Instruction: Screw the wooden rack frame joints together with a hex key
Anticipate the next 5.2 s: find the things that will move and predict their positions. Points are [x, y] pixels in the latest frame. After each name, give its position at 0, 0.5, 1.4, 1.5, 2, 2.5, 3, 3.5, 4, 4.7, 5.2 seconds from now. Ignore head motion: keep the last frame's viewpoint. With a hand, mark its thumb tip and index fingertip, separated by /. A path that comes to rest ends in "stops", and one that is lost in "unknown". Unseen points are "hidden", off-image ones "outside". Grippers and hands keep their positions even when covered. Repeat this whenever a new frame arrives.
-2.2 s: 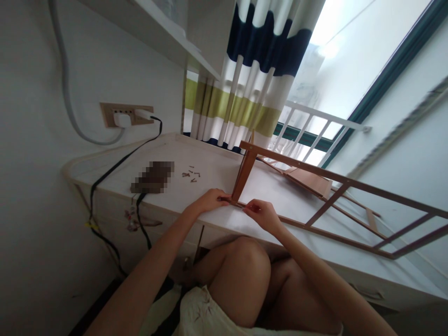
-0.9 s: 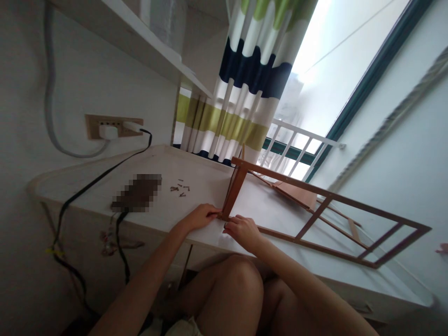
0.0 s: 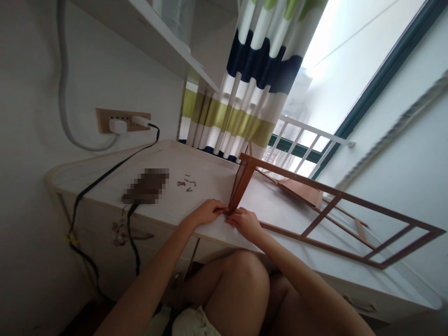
wooden rack frame with shelf panel: [321, 216] [321, 216] [323, 214] [322, 213] [305, 207] [280, 198] [276, 198] [281, 191] [300, 181] [315, 172] [309, 168]
left hand: [223, 212]/[230, 210] [225, 213]/[229, 210] [238, 209]/[230, 182] [242, 205]/[232, 176] [241, 201]/[240, 174] [235, 204]/[245, 184] [238, 202]/[235, 193] [245, 193]/[239, 189] [268, 178]/[263, 175] [278, 161]/[278, 160] [273, 197]/[283, 172]
right hand: [228, 221]/[230, 221] [229, 215]/[233, 216] [245, 214]/[243, 216] [236, 216]/[241, 212] [222, 218]/[230, 212] [223, 219]/[227, 211] [225, 218]/[229, 214] [228, 218]/[232, 210] [251, 208]/[251, 201] [272, 191]/[272, 190] [275, 187]/[271, 182]

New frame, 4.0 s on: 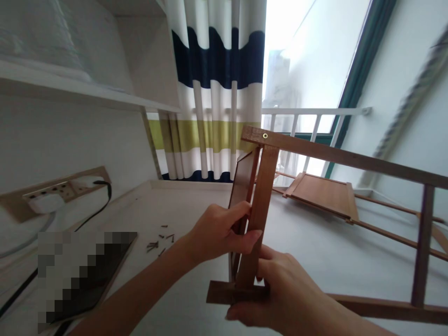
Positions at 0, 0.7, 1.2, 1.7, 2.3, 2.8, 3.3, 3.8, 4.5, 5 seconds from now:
wooden rack frame with shelf panel: [315, 224] [342, 213] [325, 207] [348, 203] [318, 171] [321, 177] [321, 181] [314, 180] [317, 181] [313, 184]
metal hex key: hidden hidden hidden hidden hidden hidden hidden [364, 189] [362, 192] [345, 196]
left hand: [253, 235]/[245, 229] [257, 208]/[258, 201] [262, 313]/[269, 237] unknown
right hand: [232, 322]/[235, 290] [255, 303]/[260, 280] [258, 293]/[250, 273] [295, 301]/[279, 267] [324, 225]/[318, 235] [345, 218]/[324, 225] [389, 186]/[382, 131] [358, 195]/[345, 192] [360, 195]/[348, 194] [372, 216]/[353, 204]

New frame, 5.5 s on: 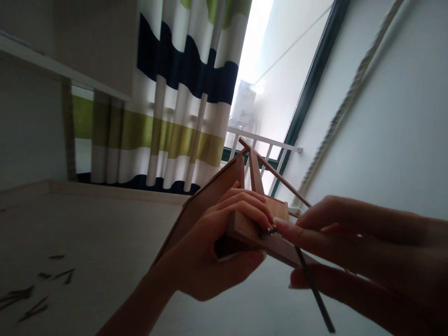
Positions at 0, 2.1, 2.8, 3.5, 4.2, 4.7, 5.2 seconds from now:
wooden rack frame with shelf panel: [258, 215] [246, 228] [262, 217] [257, 217] [253, 225] [256, 219] [258, 221]
metal hex key: [308, 273] hidden [289, 219] [298, 273] [272, 211] [300, 268] [272, 211]
left hand: [261, 259]/[274, 236] [265, 257]/[261, 246] [266, 263]/[273, 235] [268, 265]/[272, 233] [263, 263]/[267, 237] [266, 262]/[270, 237] [264, 264]/[268, 240]
right hand: [307, 276]/[287, 249] [206, 202]/[248, 224] [284, 205]/[307, 229] [281, 265]/[333, 298] [250, 190]/[249, 185] [318, 289]/[312, 293] [275, 178]/[272, 210]

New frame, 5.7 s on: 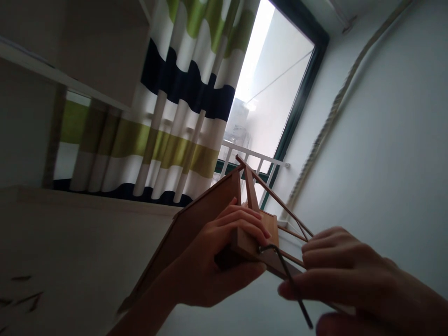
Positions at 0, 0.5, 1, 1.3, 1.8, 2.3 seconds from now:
metal hex key: [290, 278] [271, 227] [267, 262] [269, 235] [278, 243] [276, 256]
left hand: [262, 270]/[267, 248] [264, 276]/[267, 253] [266, 275]/[269, 251] [263, 273]/[264, 250] [263, 274]/[269, 251] [268, 282]/[274, 256]
right hand: [320, 334]/[290, 301] [276, 223]/[269, 226] outside/[251, 316] [260, 219]/[242, 211] [280, 248]/[283, 243] [282, 272]/[314, 291]

